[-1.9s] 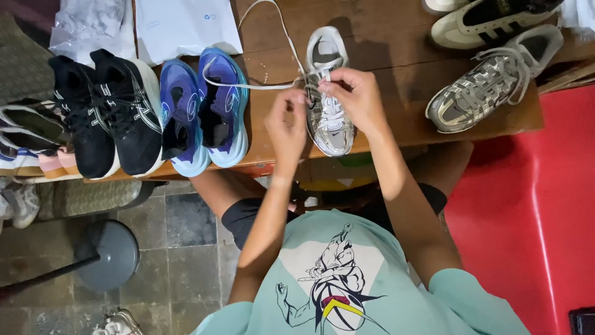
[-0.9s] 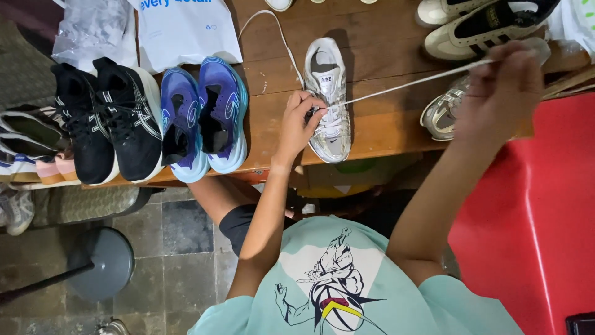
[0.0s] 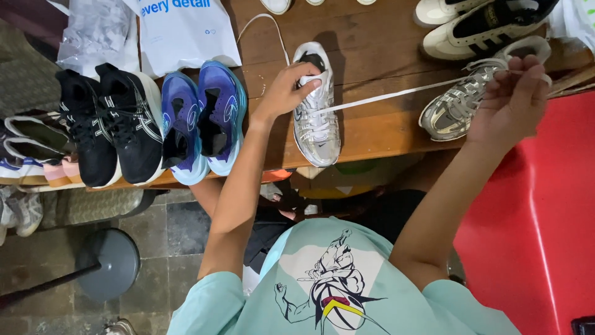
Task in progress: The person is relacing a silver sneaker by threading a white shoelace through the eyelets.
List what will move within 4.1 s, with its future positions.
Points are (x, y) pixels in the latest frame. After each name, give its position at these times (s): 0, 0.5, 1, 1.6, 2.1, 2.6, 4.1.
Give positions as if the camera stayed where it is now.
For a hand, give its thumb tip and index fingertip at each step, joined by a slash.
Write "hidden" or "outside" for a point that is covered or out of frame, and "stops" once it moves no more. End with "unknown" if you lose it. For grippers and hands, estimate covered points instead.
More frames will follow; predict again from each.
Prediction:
white shoelace: (390, 96) (387, 97) (391, 101) (348, 101) (366, 87) (334, 107) (312, 120)
left hand: (322, 80)/(319, 83) (328, 110)/(338, 100) (373, 113)/(373, 115) (347, 77)/(347, 89) (356, 92)/(361, 100) (272, 133)/(275, 139) (311, 124)/(313, 124)
right hand: (536, 71)/(528, 62) (541, 70)/(533, 60) (498, 65)/(491, 59) (344, 104)/(339, 125) (381, 83)/(366, 71) (407, 72)/(392, 67) (323, 117)/(318, 112)

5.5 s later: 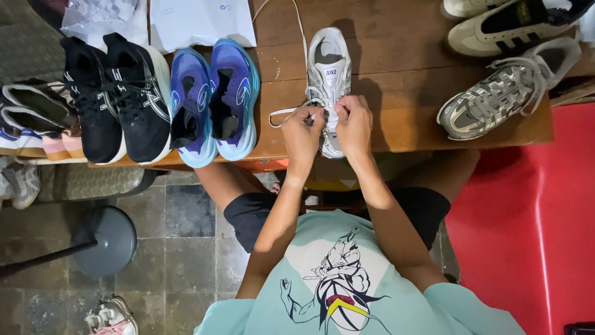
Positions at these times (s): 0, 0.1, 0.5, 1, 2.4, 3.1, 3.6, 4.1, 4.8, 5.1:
white shoelace: (321, 111) (321, 111) (325, 109) (329, 108) (331, 103) (314, 103) (311, 103) stops
left hand: (323, 111)/(322, 114) (323, 111)/(322, 115) (329, 109)/(327, 112) (329, 106)/(332, 104) (306, 109)/(305, 110) (237, 98)/(247, 96) (226, 114)/(228, 96) (224, 98)/(211, 76) (210, 94)/(210, 87) (223, 93)/(218, 94)
right hand: (339, 106)/(339, 107) (338, 106)/(339, 107) (340, 106)/(338, 109) (343, 105)/(342, 102) (367, 89)/(367, 86) (373, 87)/(376, 83) (373, 88)/(375, 83) (372, 89)/(376, 83) (377, 86)/(385, 81) (377, 86)/(386, 81)

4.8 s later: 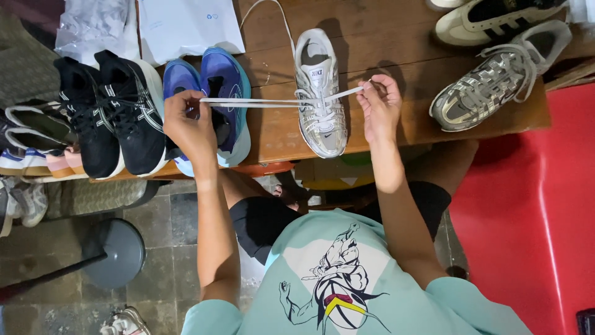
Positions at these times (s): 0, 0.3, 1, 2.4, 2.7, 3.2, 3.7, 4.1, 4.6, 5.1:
white shoelace: (297, 102) (299, 104) (298, 102) (331, 102) (332, 100) (332, 98) (327, 92) (334, 83) (331, 91) (329, 99)
left hand: (200, 103)/(200, 96) (213, 101)/(207, 103) (202, 96)/(208, 99) (319, 93)/(326, 89) (325, 91)/(332, 90) (326, 94)/(331, 89) (321, 89)/(326, 79) (320, 88)/(326, 80) (336, 82)/(331, 85) (309, 75)/(309, 68)
right hand: (367, 83)/(375, 78) (367, 83)/(376, 77) (368, 84)/(376, 79) (335, 101)/(342, 93) (337, 99)/(347, 93) (337, 97)/(341, 91) (331, 89)/(335, 88) (343, 56)/(341, 58) unknown

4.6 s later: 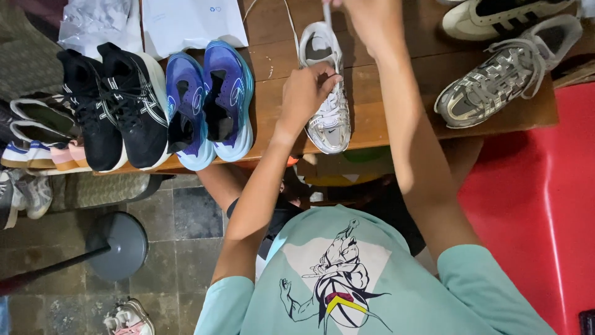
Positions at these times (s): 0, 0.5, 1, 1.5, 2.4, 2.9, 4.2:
white shoelace: (334, 86) (331, 94) (354, 61) (348, 59) (340, 83) (346, 78) (356, 68)
left hand: (339, 77)/(334, 80) (312, 69)/(312, 63) (315, 68)/(319, 57) (305, 117)/(302, 116) (315, 69)/(319, 63) (318, 69)/(320, 63) (309, 81)/(316, 76)

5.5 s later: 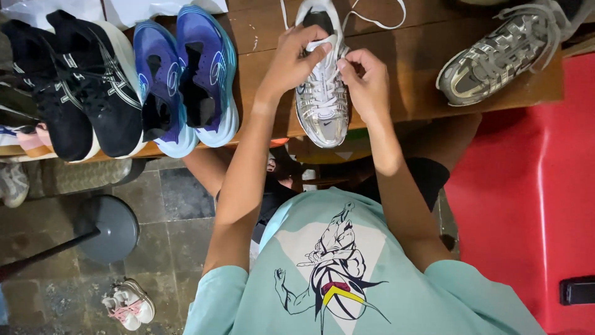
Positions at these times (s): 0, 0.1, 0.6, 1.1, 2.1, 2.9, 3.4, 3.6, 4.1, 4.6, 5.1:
silver and white Nike sneaker: (322, 74) (323, 73) (322, 75) (322, 75) (321, 77) (324, 77) (322, 77) (323, 75) (327, 104) (327, 86) (326, 78)
white shoelace: (341, 61) (342, 59) (337, 64) (337, 64) (343, 57) (347, 60) (347, 58) (348, 57) (350, 91) (353, 71) (347, 62)
left hand: (333, 42)/(325, 53) (332, 43)/(326, 53) (333, 44)/(324, 53) (333, 44)/(332, 53) (332, 43)/(335, 46) (336, 43)/(339, 38) (334, 41)/(338, 36) (335, 38)/(339, 34) (339, 78)/(340, 71) (345, 55)/(346, 50) (336, 40)/(337, 34)
right hand: (341, 63)/(340, 65) (343, 59)/(343, 64) (337, 75)/(339, 75) (343, 80)/(345, 80) (345, 66)/(345, 68) (349, 67)/(347, 66) (348, 67)/(348, 65) (349, 65)/(348, 66) (350, 99)/(351, 96) (355, 78)/(354, 81) (354, 64)/(355, 63)

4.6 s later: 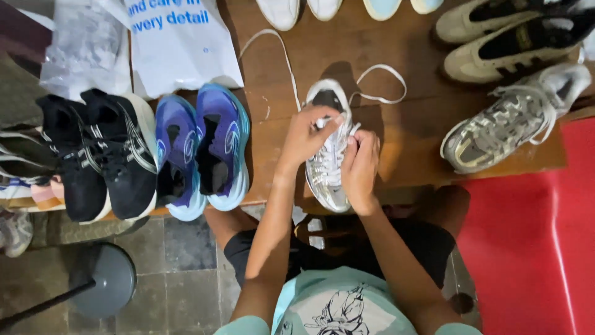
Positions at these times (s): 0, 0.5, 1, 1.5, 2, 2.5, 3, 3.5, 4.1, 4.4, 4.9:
white shoelace: (352, 133) (347, 125) (343, 124) (344, 128) (339, 133) (278, 135) (313, 133) (338, 124) (341, 125) (342, 133) (336, 132)
left hand: (345, 120)/(345, 115) (336, 107)/(337, 103) (305, 138)/(303, 128) (308, 137)/(321, 119) (330, 135)/(322, 137) (252, 134)/(248, 135) (272, 135)/(270, 143) (279, 128)/(287, 124) (317, 126)/(325, 96) (320, 134)/(327, 113) (324, 125)/(327, 113)
right hand: (355, 139)/(354, 141) (353, 126)/(354, 125) (341, 127)/(351, 117) (355, 123)/(356, 110) (357, 139)/(351, 115) (332, 141)/(319, 123) (350, 135)/(345, 140) (399, 125)/(396, 112) (348, 126)/(341, 124) (343, 133)/(341, 132) (339, 131)/(338, 129)

